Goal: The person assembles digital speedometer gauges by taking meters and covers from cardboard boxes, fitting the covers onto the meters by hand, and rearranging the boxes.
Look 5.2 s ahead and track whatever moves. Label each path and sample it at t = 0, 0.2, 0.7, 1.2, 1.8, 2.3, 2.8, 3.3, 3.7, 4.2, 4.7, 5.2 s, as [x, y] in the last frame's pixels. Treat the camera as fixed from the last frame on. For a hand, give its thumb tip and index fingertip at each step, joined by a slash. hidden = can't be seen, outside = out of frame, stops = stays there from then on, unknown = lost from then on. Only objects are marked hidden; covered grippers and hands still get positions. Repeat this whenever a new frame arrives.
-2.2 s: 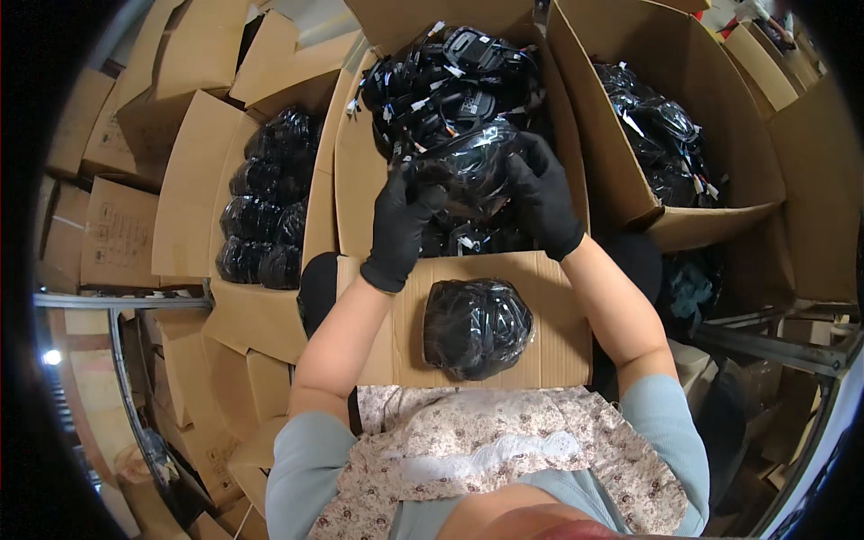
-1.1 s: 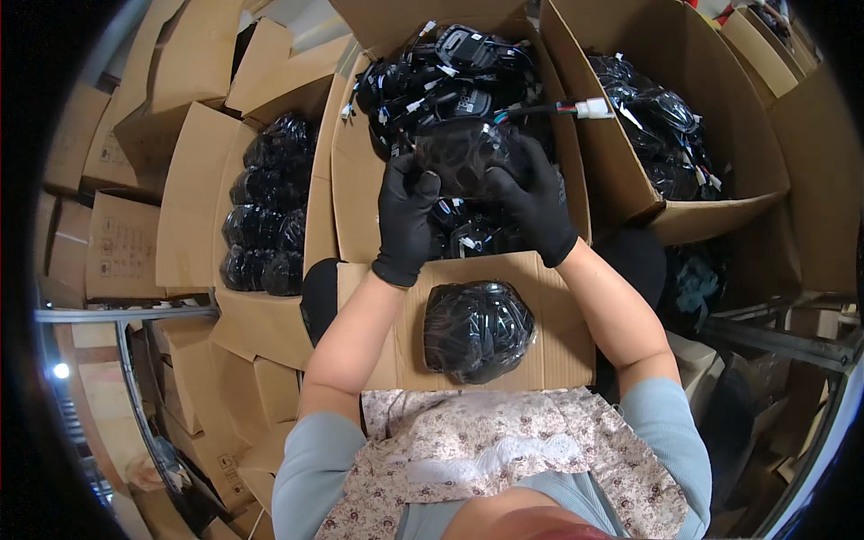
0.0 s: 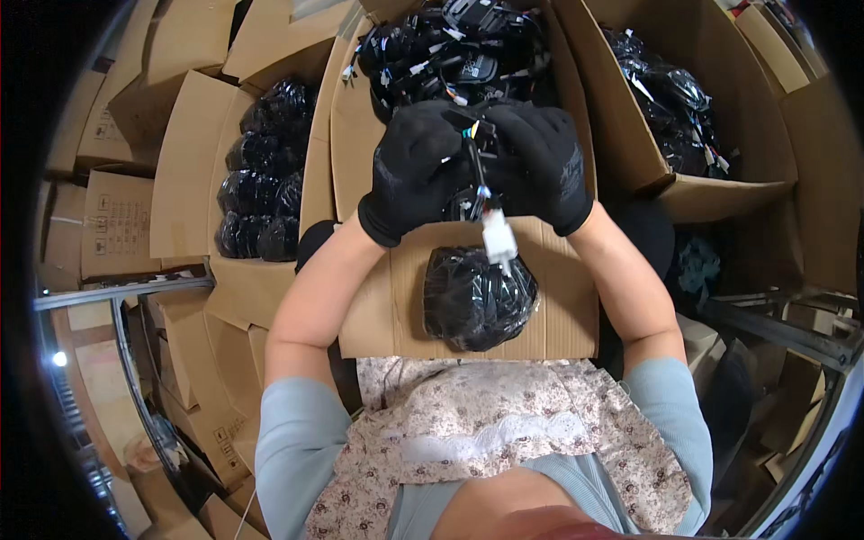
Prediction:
black speedometer gauge with film-wrapped cover: [475, 151] [468, 147] [464, 120] [486, 131] [480, 128] [507, 135] [637, 73] [687, 96] [672, 93] stops
left hand: [464, 161]/[457, 144] [465, 149]/[456, 130] [450, 135]/[438, 110] [510, 148]/[503, 75] [343, 106]/[364, 71] [433, 162]/[424, 126] [430, 156]/[422, 125] [326, 217]/[329, 205] [296, 197]/[296, 192] [424, 118]/[421, 98] [532, 136]/[527, 131] [465, 116]/[468, 96]
right hand: [480, 163]/[481, 113] [481, 162]/[481, 110] [496, 154]/[506, 95] [502, 165]/[501, 105] [500, 162]/[514, 107] [511, 179]/[534, 146] [664, 83]/[665, 62] [691, 71]/[684, 62] [587, 149]/[587, 110] [472, 334]/[447, 264] [505, 341]/[495, 242] [573, 231]/[574, 172]

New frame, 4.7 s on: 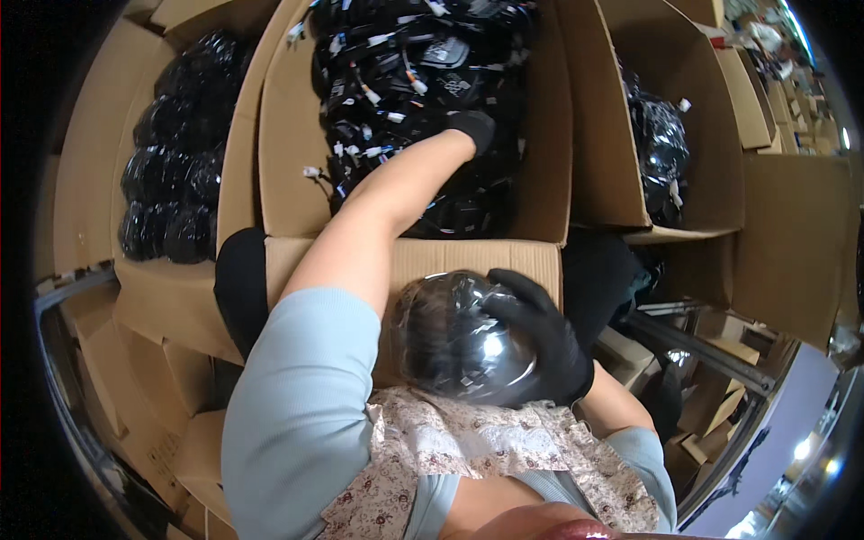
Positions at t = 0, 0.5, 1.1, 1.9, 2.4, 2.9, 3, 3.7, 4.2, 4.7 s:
stack of film-wrapped gauge covers: [456, 335] [448, 322] [448, 322] [445, 363] [440, 357] stops
black digital speedometer gauge: hidden [508, 118] [533, 239] [509, 278] [431, 206] [478, 235] [480, 226] [460, 240] [471, 235] [428, 201]
film-wrapped tinted gauge cover: hidden [496, 259] [497, 285] [501, 303] [504, 315] [485, 231] [488, 219] [467, 233] [474, 235] [428, 196]
left hand: [491, 137]/[485, 128] [461, 127]/[470, 102] [465, 195]/[498, 191] [473, 284]/[489, 221] [390, 219]/[406, 186] [433, 254]/[433, 205] [430, 259]/[435, 213] [434, 268]/[427, 227] [436, 255]/[417, 215] [363, 227]/[365, 156]
right hand: [488, 392]/[489, 297] [572, 294]/[574, 223] [506, 287]/[498, 253] [471, 389]/[464, 312] [522, 356]/[513, 282] [460, 276]/[527, 215] [460, 272]/[524, 210] [460, 287]/[528, 209] [531, 215]/[528, 204] [479, 204]/[481, 164]

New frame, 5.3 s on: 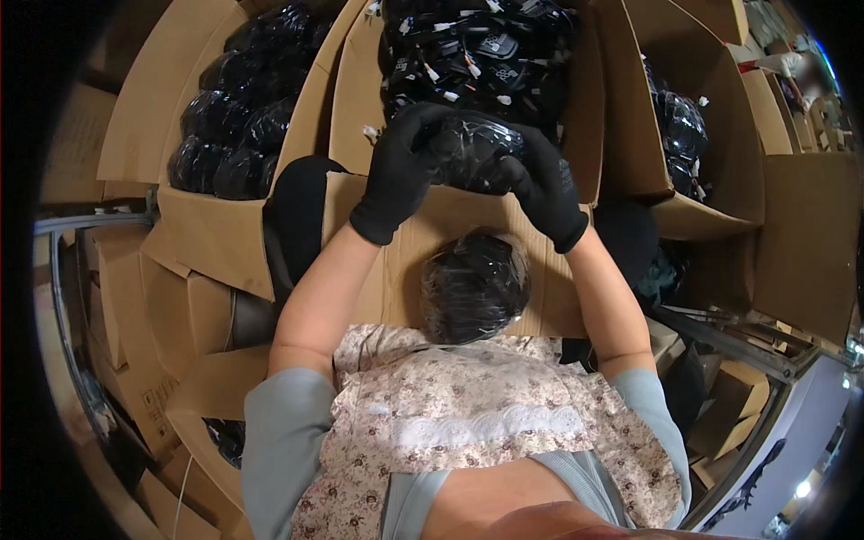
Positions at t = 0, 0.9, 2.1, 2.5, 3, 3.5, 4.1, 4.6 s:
black digital speedometer gauge: [473, 151] [710, 137] [680, 125] stops
film-wrapped tinted gauge cover: [473, 148] [712, 132] [681, 124] stops
black digital speedometer gauge: hidden hidden [502, 122] [501, 161] [447, 129] [472, 135] [520, 156] [506, 157]
film-wrapped tinted gauge cover: hidden hidden hidden hidden hidden hidden [527, 151] [509, 151]
left hand: [459, 141]/[452, 113] [454, 149]/[454, 137] [465, 117]/[460, 85] [516, 193]/[508, 122] [410, 108]/[427, 90] [417, 127]/[434, 121] [471, 173]/[480, 145] [473, 175]/[468, 156]
right hand: [498, 161]/[506, 130] [720, 152]/[720, 142] [539, 152]/[543, 123] [514, 161]/[514, 139] [485, 300]/[493, 227] [498, 313]/[499, 230] [491, 213]/[521, 142] [486, 203]/[498, 149]

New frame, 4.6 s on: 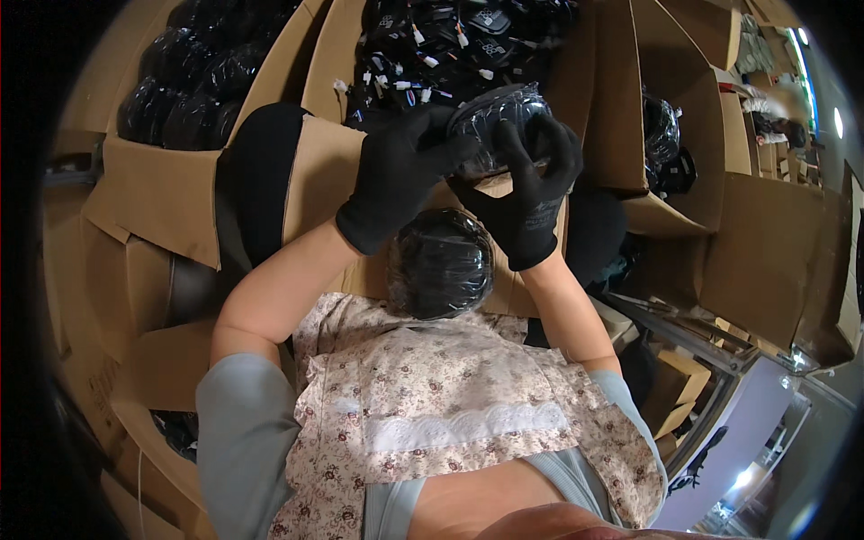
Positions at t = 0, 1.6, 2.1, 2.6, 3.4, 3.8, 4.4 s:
stack of film-wrapped gauge covers: [441, 263] [441, 263] [441, 263] [441, 263] [440, 260] [455, 259] [461, 250]
black digital speedometer gauge: [494, 132] [456, 127] [662, 102] [659, 133] stops
film-wrapped tinted gauge cover: [499, 127] [458, 124] [665, 99] [661, 132] stops
left hand: [472, 145]/[466, 125] [445, 118]/[442, 94] [421, 108]/[418, 84] [445, 111]/[445, 96] [395, 110]/[400, 95] [417, 152]/[426, 140] [425, 135]/[413, 122]
right hand: [472, 176]/[506, 123] [503, 128]/[505, 110] [704, 136]/[695, 124] [686, 159]/[689, 153] [458, 305]/[446, 245] [462, 308]/[465, 227] [570, 276]/[589, 178]

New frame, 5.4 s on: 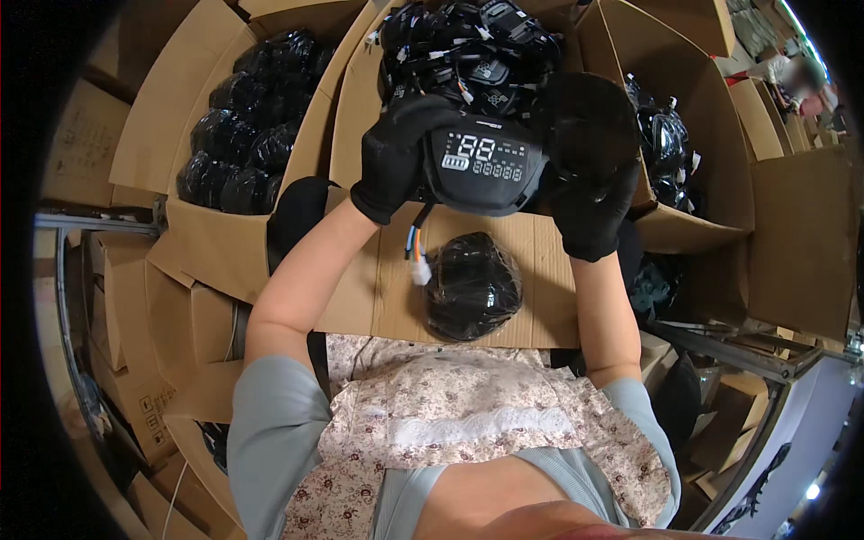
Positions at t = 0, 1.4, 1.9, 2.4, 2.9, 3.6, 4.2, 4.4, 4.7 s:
black digital speedometer gauge: [483, 165] [485, 128] [476, 131] [492, 150] [494, 145] [498, 131] [479, 157] [488, 150] [503, 144]
film-wrapped tinted gauge cover: [585, 128] [496, 120] [484, 128] [495, 149] [492, 165] [498, 127] [478, 158] [487, 154] [498, 175]
left hand: [443, 137]/[447, 106] [453, 153]/[454, 105] [461, 162]/[452, 120] [465, 156]/[457, 128] [460, 175]/[447, 135] [468, 159]/[448, 105] [456, 140]/[450, 123] [468, 154]/[462, 127] [459, 174]/[462, 159]
right hand: [611, 166]/[589, 119] [471, 181]/[529, 108] [511, 155]/[543, 109] [533, 145]/[535, 132] [510, 186]/[536, 157] [537, 132]/[545, 109] [493, 156]/[506, 137] [491, 167]/[531, 127] [495, 180]/[566, 136]

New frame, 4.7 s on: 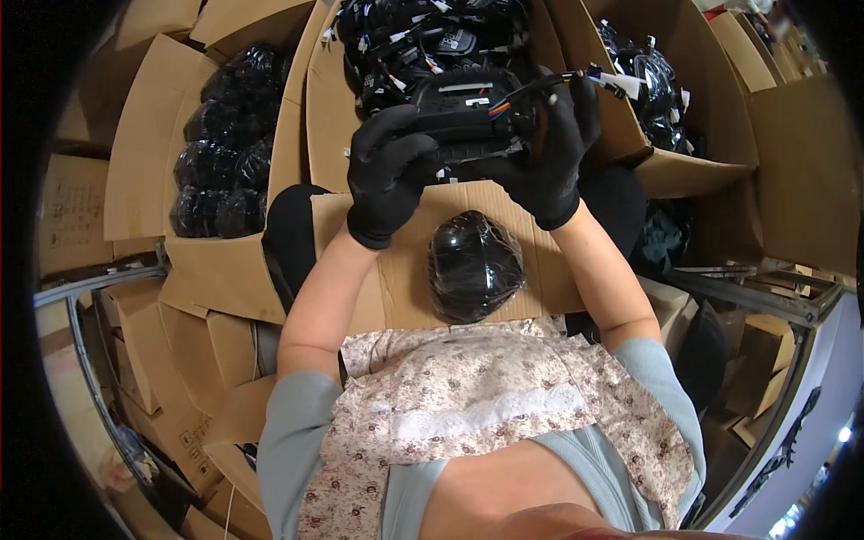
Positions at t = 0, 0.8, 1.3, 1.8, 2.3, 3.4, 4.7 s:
stack of film-wrapped gauge covers: [475, 266] [475, 266] [475, 266] [475, 266] [461, 306] [673, 386] [656, 376]
black digital speedometer gauge: [470, 116] [652, 61] [647, 73] [656, 92] stops
film-wrapped tinted gauge cover: [473, 148] [653, 56] [647, 68] [657, 90] stops
left hand: [435, 155]/[432, 139] [418, 129]/[403, 95] [414, 140]/[406, 115] [441, 211]/[430, 181] [430, 266]/[430, 250] [452, 263]/[460, 244] [606, 409]/[626, 409]
right hand: [472, 154]/[536, 95] [673, 73]/[678, 71] [638, 106]/[636, 75] [623, 112]/[613, 100] [441, 297]/[462, 265] [702, 390]/[689, 364] [676, 397]/[686, 391]

